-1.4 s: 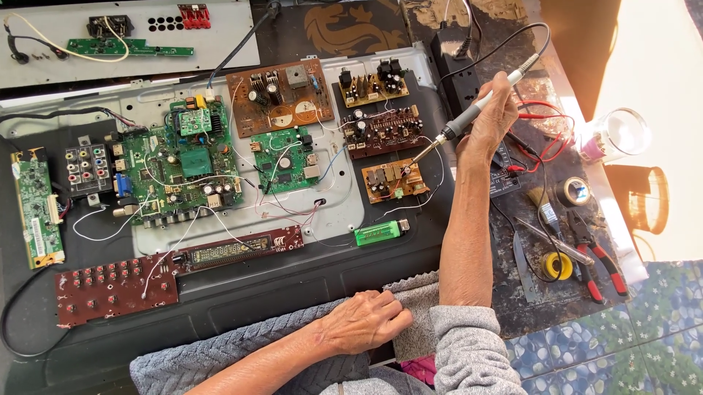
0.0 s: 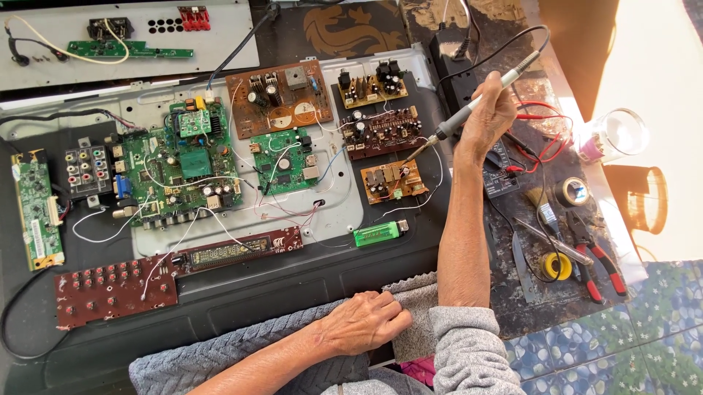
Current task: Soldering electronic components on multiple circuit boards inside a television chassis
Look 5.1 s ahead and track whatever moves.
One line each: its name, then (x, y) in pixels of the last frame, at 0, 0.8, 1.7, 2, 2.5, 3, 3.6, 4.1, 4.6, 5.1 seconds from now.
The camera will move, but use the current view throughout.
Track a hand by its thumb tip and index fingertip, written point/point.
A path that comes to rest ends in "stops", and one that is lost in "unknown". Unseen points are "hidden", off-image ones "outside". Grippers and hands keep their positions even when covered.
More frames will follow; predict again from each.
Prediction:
grey and white soldering iron: (465, 113) (450, 110) (430, 115) (427, 116) (426, 115) (428, 121) (430, 126) (434, 127) (446, 119) (447, 113)
right hand: (498, 73)/(477, 102) (479, 72)/(457, 98) (450, 74)/(435, 103) (447, 74)/(433, 102) (449, 72)/(432, 100) (446, 76)/(434, 108) (445, 82)/(435, 111) (454, 81)/(444, 108) (474, 74)/(461, 100) (482, 70)/(465, 95)

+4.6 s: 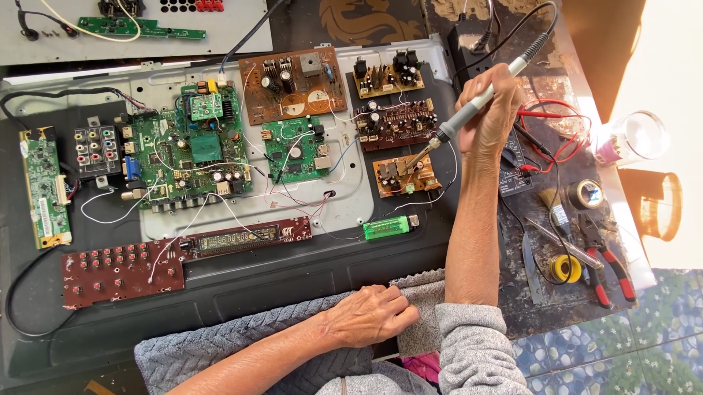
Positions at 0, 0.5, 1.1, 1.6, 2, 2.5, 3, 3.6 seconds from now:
grey and white soldering iron: (467, 113) (468, 106) (451, 95) (445, 92) (440, 94) (431, 107) (439, 120) (405, 119)
right hand: (500, 67)/(483, 94) (508, 63)/(488, 89) (490, 63)/(465, 84) (483, 63)/(458, 81) (475, 64)/(453, 84) (458, 73)/(441, 93) (470, 75)/(450, 102) (423, 99)/(410, 111)

